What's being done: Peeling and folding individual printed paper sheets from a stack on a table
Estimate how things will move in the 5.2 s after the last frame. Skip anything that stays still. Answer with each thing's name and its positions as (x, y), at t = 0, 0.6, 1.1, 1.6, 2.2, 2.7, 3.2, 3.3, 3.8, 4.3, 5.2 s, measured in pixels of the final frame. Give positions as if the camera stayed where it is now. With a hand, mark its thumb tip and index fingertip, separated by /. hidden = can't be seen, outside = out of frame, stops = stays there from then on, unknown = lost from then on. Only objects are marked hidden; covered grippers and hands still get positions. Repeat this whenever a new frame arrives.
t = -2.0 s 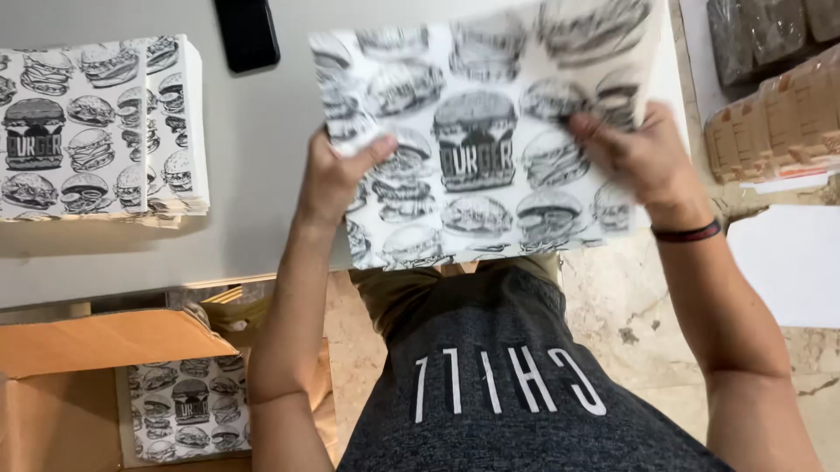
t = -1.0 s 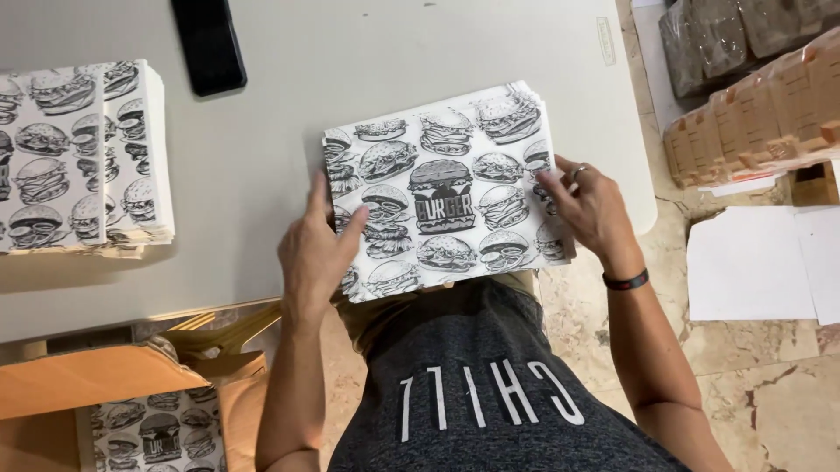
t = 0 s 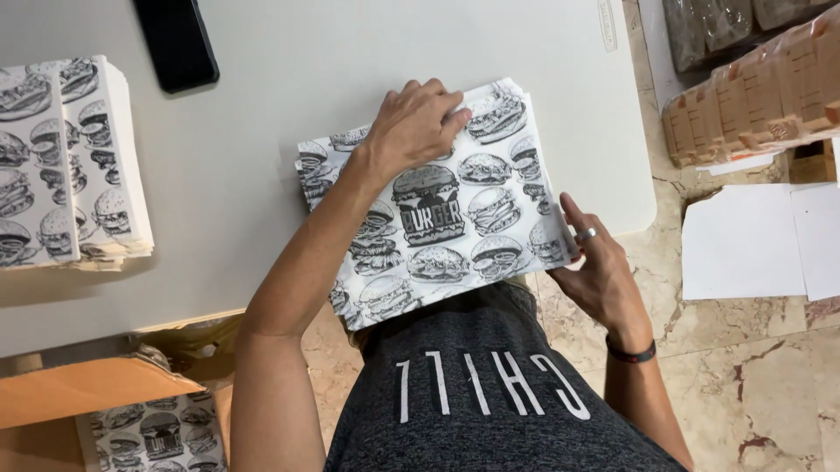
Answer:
left hand: (466, 114)/(457, 117) (459, 122)/(460, 103) (349, 190)/(325, 128) (333, 244)/(297, 195) (369, 291)/(311, 221) (354, 318)/(344, 278) (348, 318)/(320, 239) (359, 258)/(329, 187) (478, 122)/(460, 93) (484, 122)/(464, 93) (475, 117)/(459, 139)
right hand: (543, 263)/(567, 197) (539, 270)/(561, 204) (527, 223)/(552, 175) (529, 206)/(549, 172) (516, 173)/(544, 105) (468, 130)/(464, 104) (471, 115)/(473, 93) (482, 92)/(484, 52) (524, 121)/(511, 97) (518, 123)/(510, 102) (533, 115)/(510, 102)

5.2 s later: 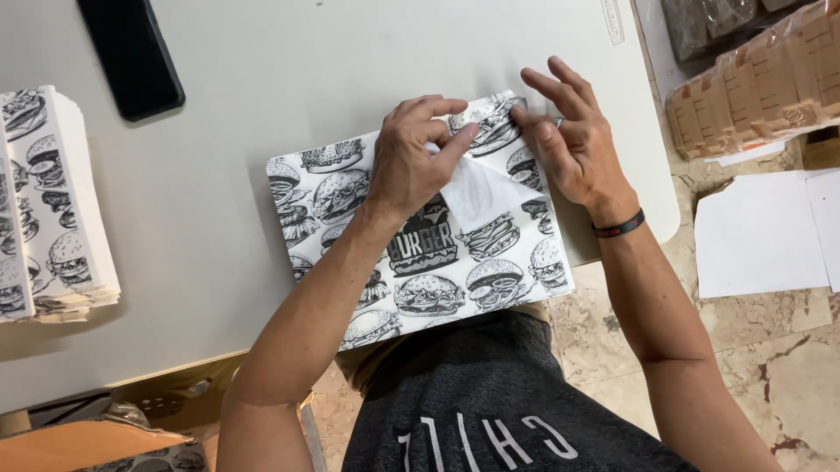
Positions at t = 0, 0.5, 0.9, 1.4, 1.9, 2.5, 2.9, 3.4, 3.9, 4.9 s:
stack of burger-print paper sheets: (420, 223) (415, 222) (412, 223) (434, 254) (441, 296) (415, 223) (409, 208) (414, 209) stops
left hand: (473, 130)/(456, 155) (470, 124)/(460, 125) (467, 118)/(464, 100) (490, 168)/(491, 144) (506, 200)/(506, 171) (441, 99)/(457, 128) (460, 107)/(460, 132) (470, 129)/(457, 159) (466, 136)/(464, 96) (447, 115)/(440, 156)
right hand: (541, 126)/(511, 111) (578, 118)/(523, 104) (572, 287)/(585, 297) (394, 261)/(397, 270) (407, 257)/(411, 260) (543, 342)/(534, 345) (561, 140)/(552, 109) (530, 132)/(511, 98) (588, 130)/(548, 79) (551, 133)/(515, 101)

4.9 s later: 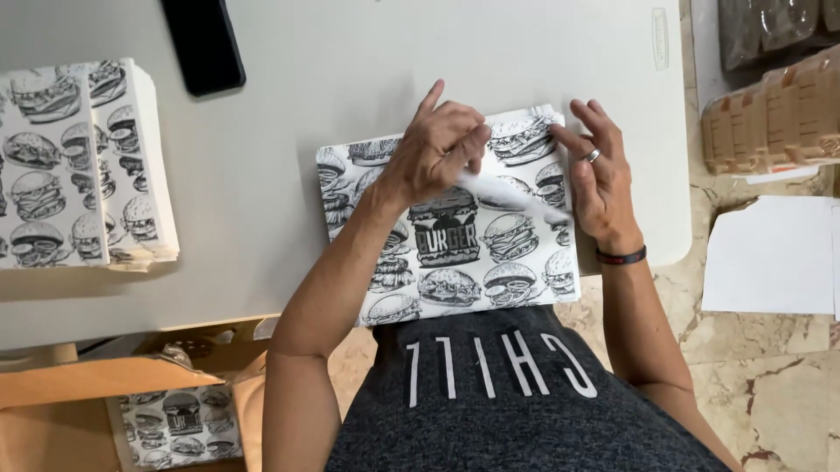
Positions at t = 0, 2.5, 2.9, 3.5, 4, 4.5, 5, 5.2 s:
left hand: (491, 133)/(477, 165) (500, 153)/(512, 112) (498, 154)/(508, 119) (498, 145)/(503, 115) (503, 149)/(475, 172) (507, 161)/(506, 145) (510, 155)/(494, 148) (508, 141)/(475, 166)

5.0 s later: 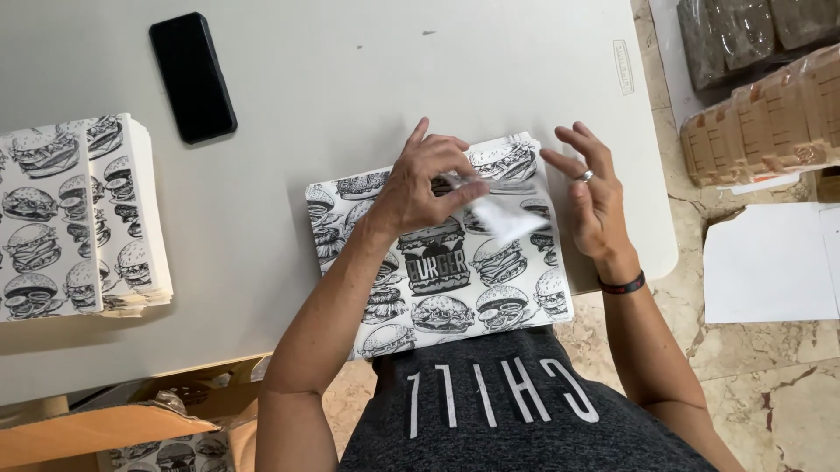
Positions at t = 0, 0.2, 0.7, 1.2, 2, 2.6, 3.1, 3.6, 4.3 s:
left hand: (486, 188)/(471, 182) (483, 176)/(454, 201) (486, 186)/(468, 173) (487, 182)/(458, 197) (479, 182)/(484, 145) (485, 187)/(484, 185) (488, 178)/(495, 168) (482, 192)/(478, 187) (481, 188)/(481, 180)
right hand: (580, 184)/(543, 149) (550, 188)/(527, 157) (566, 189)/(529, 146) (556, 181)/(523, 158) (531, 172)/(533, 177) (531, 170)/(536, 182) (528, 172)/(531, 183) (532, 170)/(532, 185) (522, 176)/(530, 187)

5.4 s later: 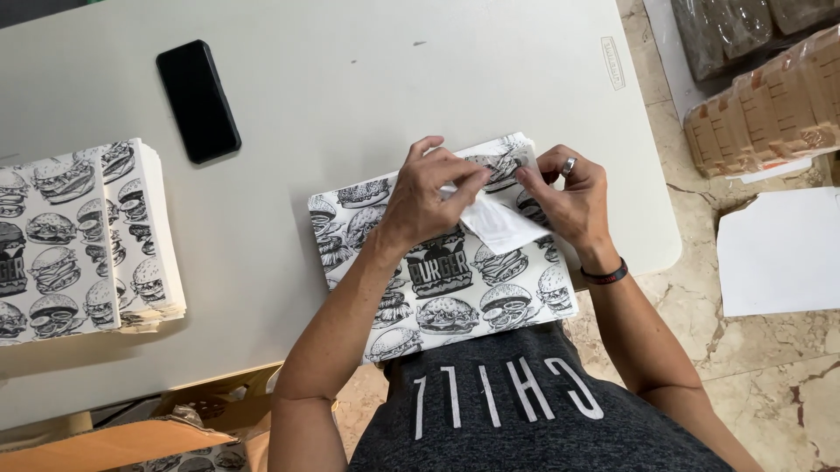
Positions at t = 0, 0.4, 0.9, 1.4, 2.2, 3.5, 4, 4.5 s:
left hand: (484, 181)/(480, 190) (488, 190)/(483, 185) (491, 193)/(488, 192) (481, 196)/(481, 191) (484, 191)/(462, 204) (490, 204)/(471, 186) (490, 195)/(464, 198) (491, 195)/(478, 158)
right hand: (519, 171)/(528, 183) (522, 169)/(527, 182) (517, 173)/(529, 183) (534, 162)/(533, 180) (547, 179)/(528, 140) (577, 170)/(538, 139) (541, 185)/(511, 161) (569, 175)/(532, 142)

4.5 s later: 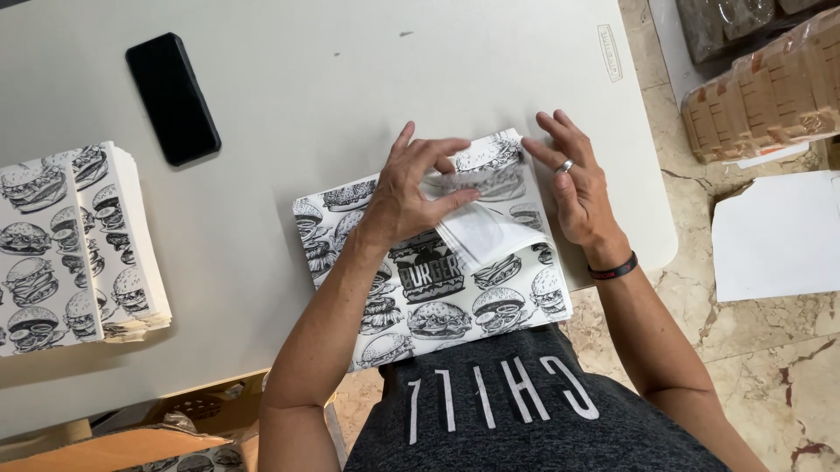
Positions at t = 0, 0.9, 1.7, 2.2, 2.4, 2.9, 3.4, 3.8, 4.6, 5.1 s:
left hand: (481, 198)/(467, 159) (478, 197)/(452, 200) (459, 169)/(460, 179) (469, 189)/(442, 200) (468, 193)/(445, 198) (472, 188)/(448, 205) (473, 196)/(454, 184) (466, 190)/(447, 209) (466, 191)/(443, 206) (466, 189)/(449, 181)
right hand: (562, 178)/(524, 142) (541, 193)/(506, 161) (526, 209)/(522, 209) (527, 175)/(515, 145) (546, 174)/(531, 140) (534, 171)/(523, 143) (537, 164)/(528, 138) (537, 163)/(525, 137) (537, 159)/(526, 133) (550, 155)/(537, 129)

